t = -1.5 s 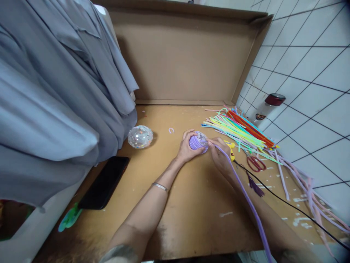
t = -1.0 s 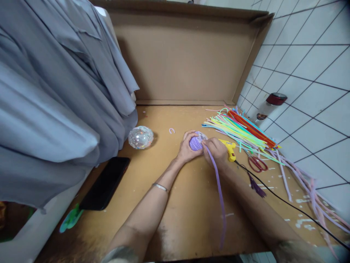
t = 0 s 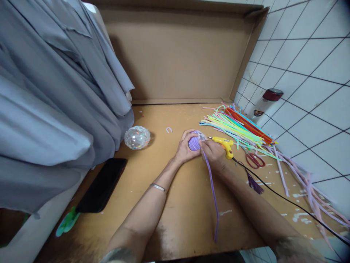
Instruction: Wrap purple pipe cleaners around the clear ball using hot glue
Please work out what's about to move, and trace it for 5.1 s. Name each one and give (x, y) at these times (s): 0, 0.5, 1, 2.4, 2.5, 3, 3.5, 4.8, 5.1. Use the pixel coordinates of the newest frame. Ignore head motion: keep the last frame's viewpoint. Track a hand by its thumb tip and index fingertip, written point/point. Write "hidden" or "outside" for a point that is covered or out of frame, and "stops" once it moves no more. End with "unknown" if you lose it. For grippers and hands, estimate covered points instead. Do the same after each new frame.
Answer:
clear ball partly wrapped in purple: (196, 141) (194, 140) (187, 136) (194, 141) (195, 141) stops
long purple pipe cleaner: (212, 186) (213, 185) (208, 185) (203, 189) stops
yellow hot glue gun: (224, 145) (224, 145) (224, 145) (225, 128) (225, 128) (222, 135) (218, 138) stops
left hand: (202, 149)/(198, 137) (199, 146)/(194, 135) (192, 139)/(183, 130) (198, 146)/(192, 134) (199, 146)/(193, 134) (200, 147)/(196, 135) stops
right hand: (202, 146)/(198, 144) (203, 145)/(200, 144) (202, 147)/(202, 150) (222, 134)/(234, 128) (222, 134)/(235, 126) (220, 138)/(226, 132) (216, 140)/(223, 133) stops

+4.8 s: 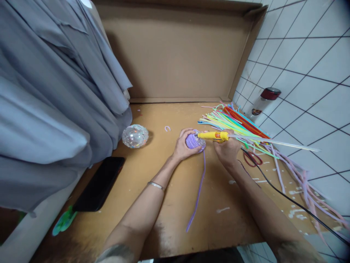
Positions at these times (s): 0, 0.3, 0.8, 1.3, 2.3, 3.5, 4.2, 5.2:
yellow hot glue gun: (215, 136) (216, 135) (215, 136) (215, 136) (215, 136) (215, 136) (226, 132) (230, 142)
right hand: (216, 138)/(219, 133) (217, 138)/(220, 133) (217, 138)/(220, 133) (217, 137)/(219, 133) (217, 137)/(218, 134) (217, 138)/(219, 135) (223, 136)/(230, 131) (206, 149)/(202, 149)

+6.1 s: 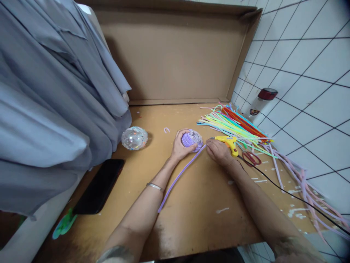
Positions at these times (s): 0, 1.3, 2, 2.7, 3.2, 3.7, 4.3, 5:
long purple pipe cleaner: (180, 175) (217, 197) (214, 199) (213, 199) (212, 199) (218, 199) stops
right hand: (208, 147)/(203, 145) (204, 147)/(199, 146) (203, 147)/(197, 147) (201, 149)/(196, 148) (201, 148)/(195, 147) stops

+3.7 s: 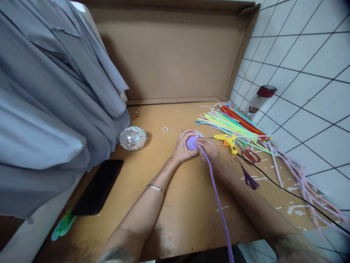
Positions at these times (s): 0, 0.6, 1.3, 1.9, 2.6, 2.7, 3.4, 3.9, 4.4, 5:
long purple pipe cleaner: (217, 197) (213, 198) (215, 198) (212, 198) (214, 199) (213, 199) (212, 198) (209, 198) (205, 198) (201, 198)

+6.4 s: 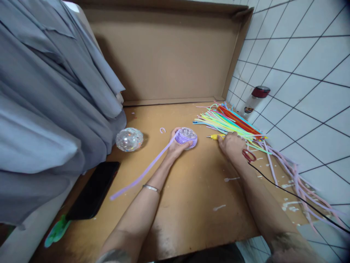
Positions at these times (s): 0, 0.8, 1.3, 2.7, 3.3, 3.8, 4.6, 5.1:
clear ball partly wrapped in purple: hidden (187, 137) (189, 139) (192, 142) stops
long purple pipe cleaner: hidden (143, 156) (145, 159) (148, 163) (148, 165) (147, 160) (149, 165) (147, 165)
yellow hot glue gun: (220, 137) (224, 122) (206, 122) (205, 126) stops
right hand: (219, 137)/(228, 137) (220, 128)/(227, 128) (205, 128)/(211, 127) (203, 131)/(211, 131) stops

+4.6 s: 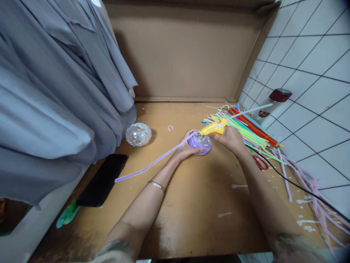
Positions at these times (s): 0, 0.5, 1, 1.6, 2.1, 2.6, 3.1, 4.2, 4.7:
long purple pipe cleaner: (155, 162) (154, 162) (154, 159) (151, 158) (154, 164) (188, 149) (263, 156) (253, 156) (250, 162)
yellow hot glue gun: (215, 128) (215, 128) (218, 130) (221, 133) (224, 139) (231, 150) stops

